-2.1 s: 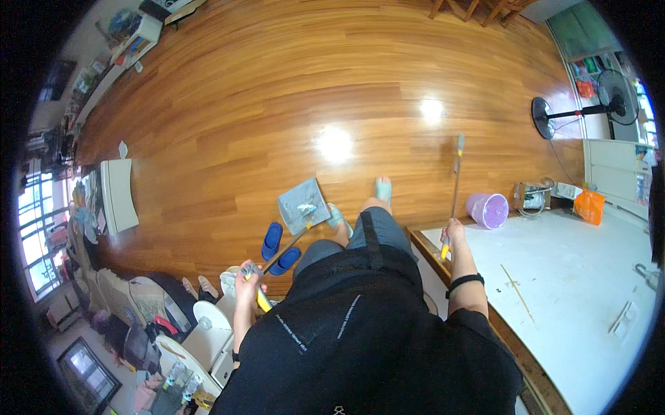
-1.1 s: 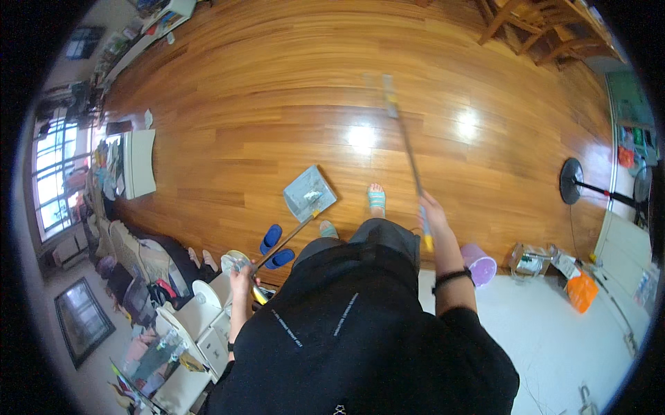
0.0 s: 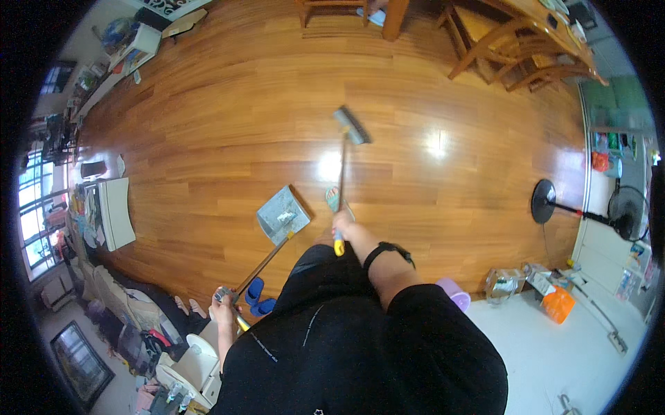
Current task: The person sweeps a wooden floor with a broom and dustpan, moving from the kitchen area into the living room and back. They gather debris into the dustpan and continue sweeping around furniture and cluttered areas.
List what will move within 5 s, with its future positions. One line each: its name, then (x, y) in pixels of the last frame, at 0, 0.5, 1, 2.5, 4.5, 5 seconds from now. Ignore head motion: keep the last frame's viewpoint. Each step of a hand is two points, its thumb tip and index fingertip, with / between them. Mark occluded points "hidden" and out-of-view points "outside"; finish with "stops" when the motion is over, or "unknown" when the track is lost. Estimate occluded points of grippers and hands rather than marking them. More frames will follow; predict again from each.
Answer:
broom with yellow and grey handle: (350, 128) (354, 70) (348, 70) (181, 48) outside outside
grey long-handled dustpan: (283, 216) (263, 184) (249, 185) (190, 113) outside outside
left hand: (227, 294)/(223, 287) (227, 272)/(222, 267) (240, 282)/(235, 281) (178, 173)/(177, 180) (156, 15)/(158, 15) outside
right hand: (340, 208)/(339, 209) (395, 155)/(394, 154) (349, 126)/(350, 132) (235, 25)/(240, 25) outside outside

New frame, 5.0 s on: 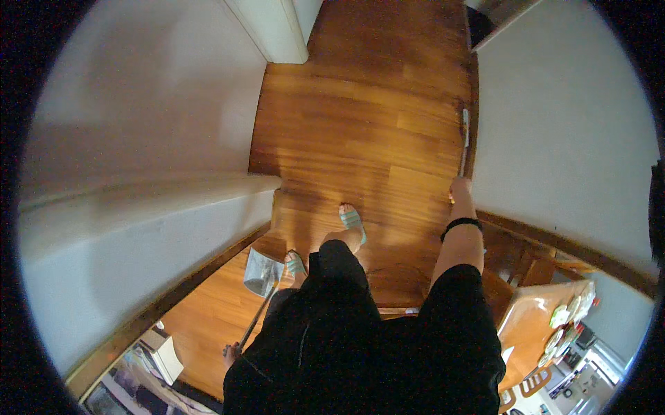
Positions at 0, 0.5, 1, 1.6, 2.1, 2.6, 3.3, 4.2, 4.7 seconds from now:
broom with yellow and grey handle: (465, 132) (377, 95) (295, 123) (256, 78) (297, 127) (484, 117) (496, 144) (316, 166) (267, 294)
grey long-handled dustpan: (263, 274) (267, 267) (256, 268) (262, 280) (268, 281) (281, 279) (288, 273) (253, 309) (247, 353)
left hand: (228, 342)/(230, 344) (222, 358)/(225, 359) (241, 362)/(240, 358) (269, 390)/(266, 386) (255, 380)/(257, 378) (237, 381)/(244, 380) (219, 362)/(227, 362) (244, 380)/(239, 373) (266, 398)/(263, 394)
right hand: (452, 193)/(459, 193) (393, 215)/(391, 198) (411, 205)/(411, 195) (349, 140)/(341, 126) (469, 203)/(464, 186) (487, 188)/(487, 186) (489, 232)/(483, 233) (372, 256)/(375, 243) (372, 332)/(371, 323)

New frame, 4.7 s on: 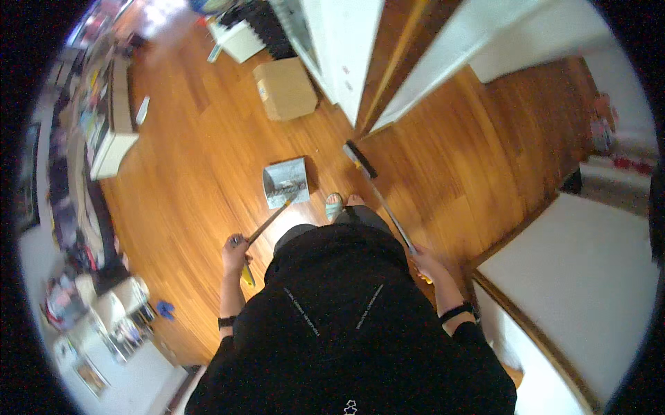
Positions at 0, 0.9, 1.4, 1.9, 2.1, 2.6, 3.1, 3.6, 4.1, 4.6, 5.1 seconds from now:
broom with yellow and grey handle: (359, 161) (323, 136) (219, 169) (216, 203) (191, 199) (190, 123) (151, 155) (169, 111) (140, 212) (194, 313) (213, 328)
grey long-handled dustpan: (286, 184) (229, 233) (210, 237) (215, 256) (213, 256) (199, 235) (188, 202) (181, 214) (197, 253) (213, 283) (218, 290)
left hand: (245, 243)/(243, 237) (233, 286)/(230, 284) (227, 291)/(224, 289) (235, 301)/(233, 299) (231, 302)/(230, 301) (221, 281)/(220, 281) (203, 258)/(204, 262) (208, 259)/(210, 262) (231, 271)/(231, 276) (248, 282)/(250, 286) (248, 298)/(250, 300)
right hand: (411, 254)/(410, 249) (359, 203)/(361, 200) (289, 186)/(294, 185) (246, 216)/(249, 218) (226, 212)/(229, 213) (232, 147)/(235, 145) (196, 140)/(199, 141) (198, 125)/(198, 124) (175, 174)/(176, 172) (193, 265)/(194, 262) (208, 301)/(208, 299)

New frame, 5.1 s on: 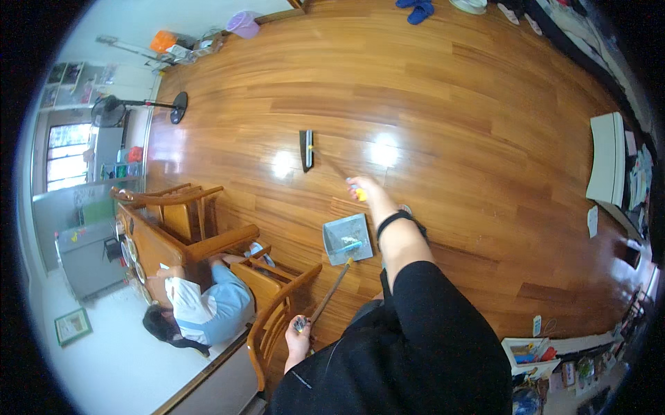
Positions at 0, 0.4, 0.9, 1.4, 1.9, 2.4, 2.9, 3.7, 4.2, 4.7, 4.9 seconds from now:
broom with yellow and grey handle: (309, 150) (430, 139) (466, 151) (327, 140) (421, 162) (461, 163) (321, 98) (487, 105) (332, 28) (443, 19) (498, 49)
grey long-handled dustpan: (347, 240) (340, 213) (331, 184) (324, 181) (337, 181) (345, 187) (332, 170) (332, 107) (343, 74) (377, 39) (393, 20)
left hand: (308, 321)/(303, 316) (284, 284)/(281, 277) (277, 248)/(274, 242) (268, 233)/(265, 228) (266, 227)/(262, 222) (274, 218)/(270, 214) (268, 218)/(265, 214) (267, 163)/(265, 159) (283, 118)/(279, 116) (313, 51)/(308, 54) (331, 26)/(326, 29)
right hand: (348, 183)/(351, 185) (491, 240)/(488, 236) (455, 255)/(456, 250) (334, 192)/(335, 196) (450, 247)/(448, 252) (439, 246)/(443, 241) (344, 133)/(346, 137) (473, 144)/(475, 149) (353, 62)/(355, 64) (474, 65)/(473, 67) (511, 93)/(510, 96)

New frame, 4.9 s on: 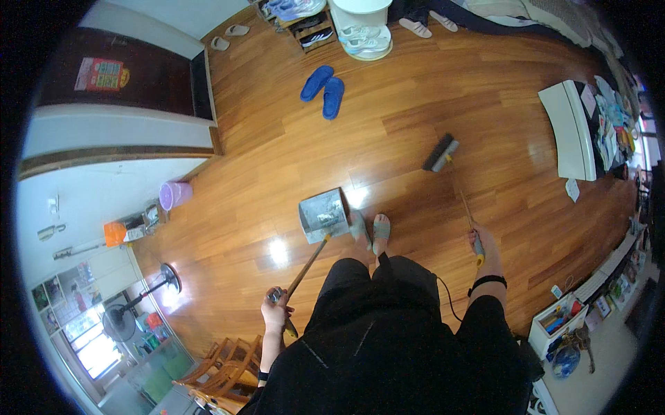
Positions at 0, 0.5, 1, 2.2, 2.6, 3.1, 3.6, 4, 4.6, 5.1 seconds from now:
broom with yellow and grey handle: (443, 154) (384, 84) (422, 58) (493, 21) (542, 56) (590, 152) (585, 171) (591, 158) (564, 58) (583, 111)
grey long-handled dustpan: (323, 216) (325, 139) (364, 101) (487, 32) (508, 37) (545, 59) (556, 82) (561, 76) (559, 43) (571, 58)
left hand: (285, 294)/(279, 290) (281, 215)/(275, 212) (309, 160)/(301, 158) (446, 21)/(441, 20) (473, 9)/(467, 8) (520, 18)/(515, 16) (532, 28)/(530, 26) (541, 31)/(535, 27) (541, 18)/(535, 14) (555, 30)/(552, 30)
right hand: (471, 221)/(470, 226) (407, 151)/(406, 154) (454, 112)/(453, 119) (497, 57)/(495, 59) (536, 90)/(533, 91) (565, 143)/(563, 143) (564, 180)/(559, 180) (567, 167)/(565, 168) (566, 102)/(564, 105) (580, 136)/(579, 138)

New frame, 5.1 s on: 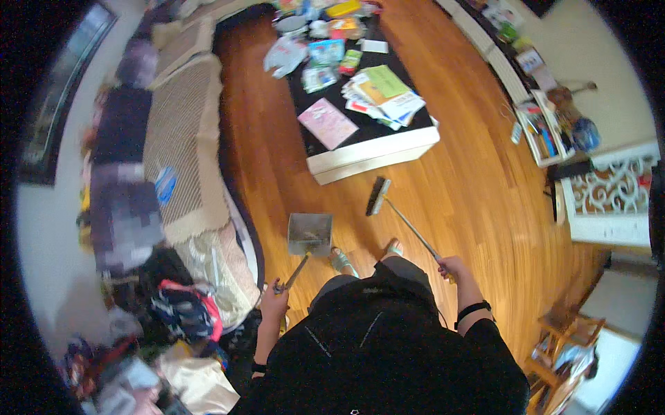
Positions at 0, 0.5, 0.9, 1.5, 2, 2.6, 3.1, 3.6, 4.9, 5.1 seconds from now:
broom with yellow and grey handle: (379, 196) (474, 120) (464, 120) (447, 172) (434, 190) (441, 184) (438, 193) (419, 192) (461, 321) (496, 271)
grey long-handled dustpan: (310, 234) (385, 198) (413, 186) (427, 184) (421, 192) (417, 194) (415, 196) (411, 198) (437, 238) (445, 247)
white printed paper wrapper: (435, 123) (435, 123) (432, 131) (410, 183) (392, 204) (398, 202) (391, 201) (386, 201) (389, 202) (391, 206)
left hand: (286, 290)/(279, 280) (346, 247)/(336, 238) (381, 225)/(372, 215) (393, 206)/(390, 194) (395, 206)/(396, 194) (396, 209)/(398, 197) (392, 211)/(392, 199) (393, 209)/(392, 198) (384, 243)/(384, 236) (392, 252)/(391, 246)
right hand: (436, 258)/(439, 266) (489, 199)/(488, 202) (487, 170)/(486, 172) (485, 256)/(482, 251) (477, 263)/(474, 258) (486, 283)/(484, 271) (471, 274)/(472, 270) (472, 272)/(469, 266) (434, 307)/(433, 308) (462, 270)/(462, 273)

